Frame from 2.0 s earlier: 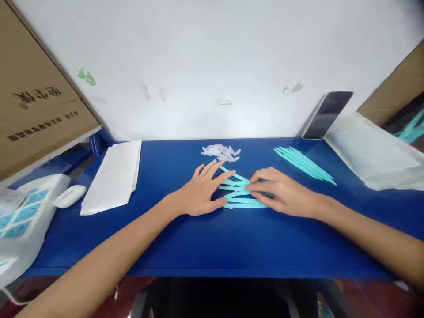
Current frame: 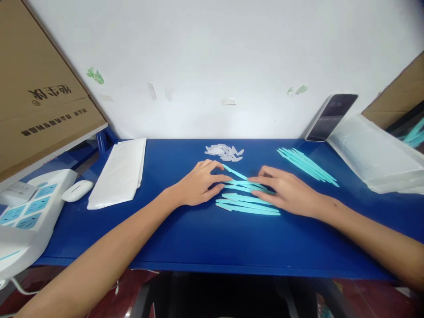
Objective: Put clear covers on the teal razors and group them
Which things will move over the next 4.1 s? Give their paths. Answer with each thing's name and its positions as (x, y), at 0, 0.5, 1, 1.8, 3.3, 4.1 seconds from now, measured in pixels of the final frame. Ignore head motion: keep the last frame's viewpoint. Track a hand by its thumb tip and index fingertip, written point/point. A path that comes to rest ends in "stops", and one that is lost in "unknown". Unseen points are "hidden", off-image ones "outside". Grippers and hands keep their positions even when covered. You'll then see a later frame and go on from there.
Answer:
teal razor: (240, 175) (240, 175) (242, 177) (247, 182) (247, 182) (254, 182)
left hand: (224, 185)/(234, 181) (223, 186)/(233, 188) (223, 183)/(232, 173) (227, 189)/(237, 177) (226, 184)/(234, 174) (223, 181)/(230, 172)
right hand: (254, 193)/(246, 182) (255, 195)/(248, 193) (256, 186)/(248, 182) (258, 191)/(248, 187) (254, 202)/(242, 193) (254, 194)/(244, 182)

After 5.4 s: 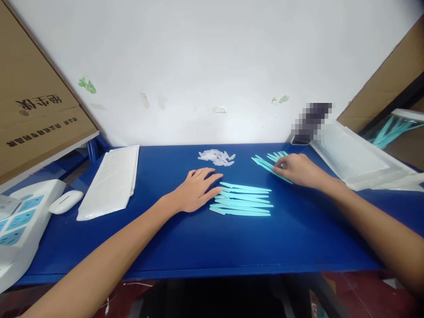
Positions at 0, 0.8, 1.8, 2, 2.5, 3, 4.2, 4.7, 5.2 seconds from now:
teal razor: (245, 186) (245, 186) (245, 186) (245, 186) (245, 186) (246, 176) (253, 166) (254, 170) (253, 172)
teal razor: (244, 190) (244, 190) (244, 190) (244, 190) (244, 190) (244, 190) (244, 190) (246, 177) (246, 176)
teal razor: (272, 169) (266, 168) (285, 167) hidden hidden hidden hidden hidden hidden
left hand: (221, 188)/(224, 176) (215, 180)/(218, 171) (214, 183)/(218, 179) (214, 182)/(218, 178) (209, 175)/(196, 188) (207, 167)/(209, 162) (210, 166)/(212, 159) (214, 170)/(219, 166) (213, 169)/(218, 165)
right hand: (273, 168)/(276, 172) (258, 171)/(262, 175) (277, 167)/(287, 174) (269, 165)/(273, 168) (251, 181)/(256, 187) (248, 181)/(250, 184) (256, 171)/(257, 174) (253, 177)/(252, 179) (254, 177)/(248, 177)

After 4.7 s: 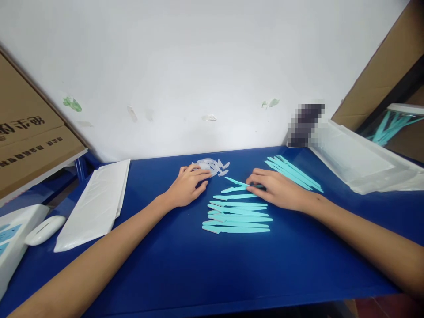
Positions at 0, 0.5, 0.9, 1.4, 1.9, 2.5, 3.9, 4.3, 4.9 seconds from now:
teal razor: (244, 185) (243, 185) (250, 179) (240, 172) (243, 174) (236, 177) (233, 183) stops
teal razor: (240, 188) (240, 187) (249, 179) (241, 173) (244, 174) (236, 177) (233, 182) hidden hidden
clear razor cover: (213, 174) (210, 181) (210, 181) (210, 181) (210, 180) (209, 181) (210, 183) stops
left hand: (207, 181)/(213, 176) (205, 181)/(211, 176) (203, 184)/(214, 184) (207, 181)/(214, 178) (208, 181)/(211, 180) (207, 181)/(210, 180) (207, 184)/(206, 184) (209, 184)/(196, 186) (209, 185)/(200, 186)
right hand: (248, 187)/(248, 188) (250, 186)/(244, 187) (261, 181)/(257, 184) (247, 174)/(246, 175) (245, 177)/(246, 180) (242, 178)/(238, 178) (239, 182)/(234, 184) (237, 180)/(239, 187) (236, 180)/(238, 185)

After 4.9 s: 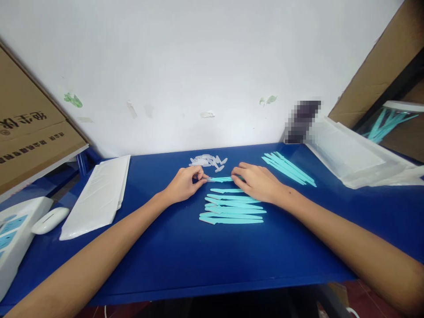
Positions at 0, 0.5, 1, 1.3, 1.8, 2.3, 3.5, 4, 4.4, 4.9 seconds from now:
teal razor: (229, 179) (229, 180) (227, 179) (223, 178) (238, 174) (233, 180) stops
clear razor cover: (209, 179) (209, 179) (213, 178) (212, 177) (222, 173) (222, 180) stops
clear razor cover: hidden hidden hidden hidden hidden hidden hidden (201, 163) (200, 170) (210, 168)
left hand: (206, 180)/(198, 181) (206, 180)/(201, 180) (209, 178)/(212, 169) (208, 173)/(202, 183) (204, 171)/(206, 171) (212, 183)/(223, 173) (208, 178)/(213, 176) (200, 166)/(203, 162) (202, 167)/(202, 165) (212, 169)/(210, 169)
right hand: (233, 175)/(234, 180) (233, 176)/(236, 179) (225, 179)/(224, 181) (222, 179)/(220, 184) (240, 175)/(239, 176) (236, 185)/(238, 183) (238, 190)/(235, 190) (236, 191)/(235, 192) (236, 193)/(239, 193) (236, 193)/(237, 194)

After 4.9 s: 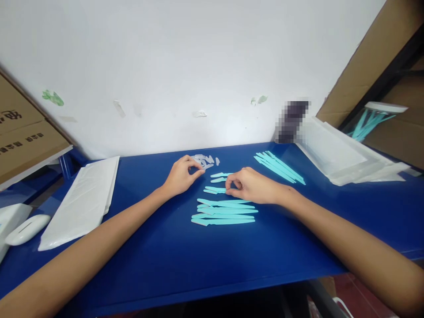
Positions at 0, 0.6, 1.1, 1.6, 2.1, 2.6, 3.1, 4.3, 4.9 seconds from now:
teal razor: (225, 191) (227, 191) (230, 194) (232, 193) (230, 174) (229, 173) (226, 180) (220, 184) (229, 178)
clear razor cover: (203, 169) (210, 170) (200, 182) (198, 182) (202, 183) (202, 183) (204, 188) (208, 183) (216, 179)
left hand: (205, 170)/(203, 170) (209, 171)/(211, 171) (200, 183)/(200, 184) (199, 185)/(197, 184) (198, 184)/(203, 185) (199, 184)/(202, 186) (201, 189)/(202, 191) (207, 183)/(204, 188) (192, 175)/(195, 166)
right hand: (229, 193)/(230, 195) (230, 192)/(227, 189) (234, 197)/(234, 195) (236, 193)/(239, 192) (237, 173)/(232, 174) (233, 175)/(226, 174) (229, 181)/(225, 182) (222, 185)/(215, 183) (232, 183)/(230, 182)

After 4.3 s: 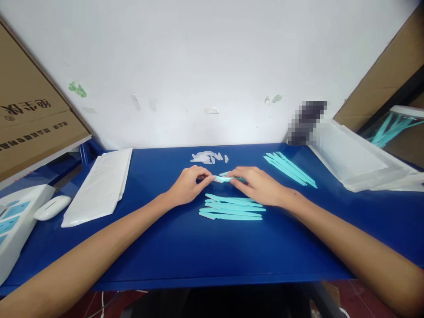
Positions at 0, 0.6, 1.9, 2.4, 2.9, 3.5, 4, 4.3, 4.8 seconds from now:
teal razor: (229, 179) (238, 175) stops
teal razor: (234, 204) (234, 204) (230, 196) (230, 195) (231, 195) (232, 175) (237, 164) (242, 163) (242, 161)
clear razor cover: (217, 178) (225, 175) stops
left hand: (216, 178)/(212, 183) (201, 170)/(204, 161) (199, 174)/(203, 174) (205, 178)/(211, 169) (202, 176)/(209, 171) (201, 172)/(204, 173) (198, 172)/(202, 173) (199, 171)/(203, 175) (201, 178)/(211, 172)
right hand: (231, 181)/(224, 179) (241, 180)/(238, 179) (234, 199)/(240, 199) (233, 198)/(239, 197) (235, 197)/(238, 196) (236, 178)/(237, 177) (241, 169)/(234, 166) (244, 167)/(238, 166) (244, 166)/(240, 162)

